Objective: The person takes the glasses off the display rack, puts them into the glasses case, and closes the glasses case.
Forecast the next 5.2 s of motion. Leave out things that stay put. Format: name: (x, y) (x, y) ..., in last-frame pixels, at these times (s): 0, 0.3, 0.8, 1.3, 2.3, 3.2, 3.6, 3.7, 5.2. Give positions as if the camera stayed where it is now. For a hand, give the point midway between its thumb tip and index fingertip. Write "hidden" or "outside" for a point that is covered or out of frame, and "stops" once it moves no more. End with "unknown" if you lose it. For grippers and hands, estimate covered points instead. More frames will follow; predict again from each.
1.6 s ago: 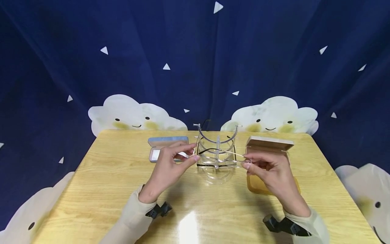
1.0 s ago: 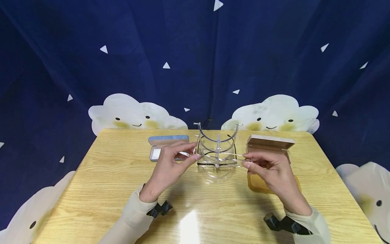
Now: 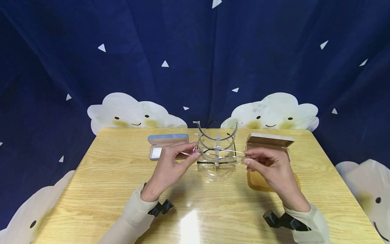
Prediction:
thin gold-framed glasses: (220, 158) (221, 157) (222, 158) (223, 157) (224, 156) (223, 154) (230, 153) (233, 153) (287, 144)
left hand: (201, 149) (202, 151) (204, 153) (206, 156) (206, 158) (205, 158) (210, 159) (213, 160) (268, 142)
right hand: (246, 157) (247, 157) (249, 156) (249, 154) (248, 154) (249, 153) (255, 151) (256, 150) (307, 142)

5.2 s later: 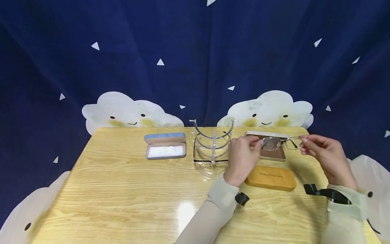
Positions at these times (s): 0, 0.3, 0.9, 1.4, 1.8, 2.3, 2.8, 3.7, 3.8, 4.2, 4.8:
thin gold-framed glasses: (282, 141) (284, 141) (275, 142) (271, 146) (267, 148) (268, 150) stops
left hand: (264, 140) (265, 140) (263, 143) (263, 144) (263, 145) (258, 142) (256, 136) (255, 136) (255, 136) (255, 139) (254, 143)
right hand: (302, 139) (303, 140) (292, 142) (287, 146) (281, 149) (284, 147) (291, 142) (290, 138) (289, 139) (288, 141) (289, 148)

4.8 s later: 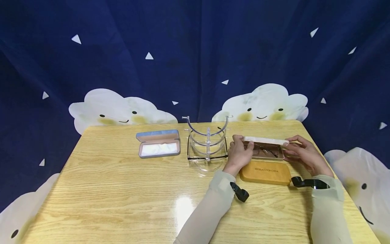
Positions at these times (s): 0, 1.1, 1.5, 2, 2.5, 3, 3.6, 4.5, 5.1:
left hand: (249, 139) (249, 139) (249, 139) (255, 135) (261, 135) (250, 145) (209, 154) (186, 151) (187, 153)
right hand: (284, 143) (283, 146) (283, 145) (289, 138) (285, 136) (281, 134) (261, 139) (233, 150) (229, 151)

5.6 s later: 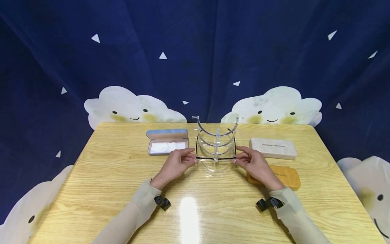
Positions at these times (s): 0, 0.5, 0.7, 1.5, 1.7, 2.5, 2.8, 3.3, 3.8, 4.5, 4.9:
black half-rim glasses: (216, 159) (216, 160) (216, 160) (217, 161) (217, 161) (221, 163) (222, 166) (223, 171) (224, 164) (221, 164) (219, 160)
left hand: (198, 154) (198, 155) (198, 155) (199, 154) (199, 155) (198, 158) (197, 161) (195, 165) (197, 161) (195, 160) (193, 149)
right hand: (236, 154) (236, 154) (236, 154) (238, 154) (239, 154) (244, 157) (247, 163) (252, 170) (252, 163) (250, 162) (246, 151)

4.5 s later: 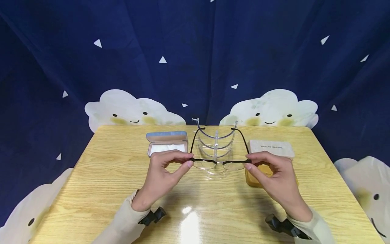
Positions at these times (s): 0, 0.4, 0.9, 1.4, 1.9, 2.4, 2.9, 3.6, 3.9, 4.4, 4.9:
left hand: (195, 160) (193, 150) (196, 155) stops
right hand: (248, 162) (244, 152) (244, 154) (246, 155) (245, 157) (245, 159) (244, 161) (245, 162) stops

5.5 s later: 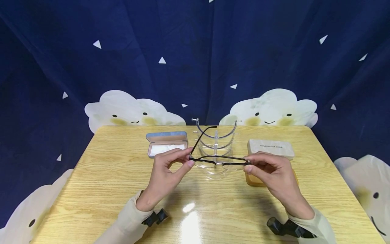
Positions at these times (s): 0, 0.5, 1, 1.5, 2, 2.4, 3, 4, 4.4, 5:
black half-rim glasses: (219, 163) (219, 164) (219, 164) (219, 164) (217, 164) (215, 164) (201, 168) (173, 164) (170, 157) (170, 147)
left hand: (195, 156) (196, 157) (196, 159) (196, 161) (196, 162) (195, 159) (184, 164) (158, 162) (155, 157) (154, 148)
right hand: (246, 164) (246, 163) (246, 163) (245, 164) (243, 165) (241, 167) (225, 174) (195, 166) (190, 155) (188, 144)

